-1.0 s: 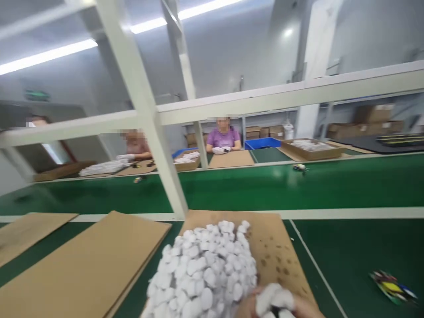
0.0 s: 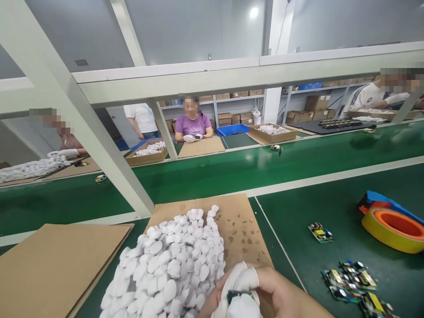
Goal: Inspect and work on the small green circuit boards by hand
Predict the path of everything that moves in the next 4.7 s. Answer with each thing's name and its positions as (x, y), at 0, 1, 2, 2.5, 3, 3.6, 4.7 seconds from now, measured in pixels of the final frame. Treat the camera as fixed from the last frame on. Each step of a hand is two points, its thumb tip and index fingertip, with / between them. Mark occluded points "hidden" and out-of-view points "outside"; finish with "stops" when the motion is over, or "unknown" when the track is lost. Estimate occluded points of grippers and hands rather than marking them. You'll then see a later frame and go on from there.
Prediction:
small green circuit board with white pad: (240, 303) (246, 311) (252, 311) (256, 316) (252, 308) (255, 310) (251, 284)
right hand: outside/(228, 309) outside/(228, 300) outside outside outside outside (256, 304)/(235, 250)

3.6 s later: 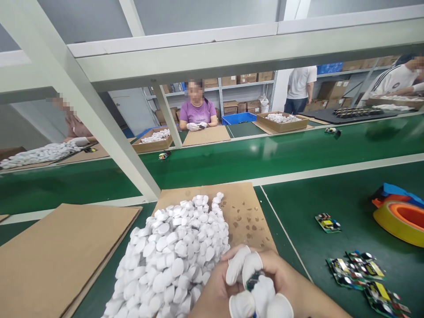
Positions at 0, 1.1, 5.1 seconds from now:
small green circuit board with white pad: (258, 289) (234, 280) (301, 154)
left hand: (265, 312)/(263, 276) (234, 250)/(253, 261) unknown
right hand: outside/(244, 305) (260, 284)/(240, 234) (254, 208)/(255, 209)

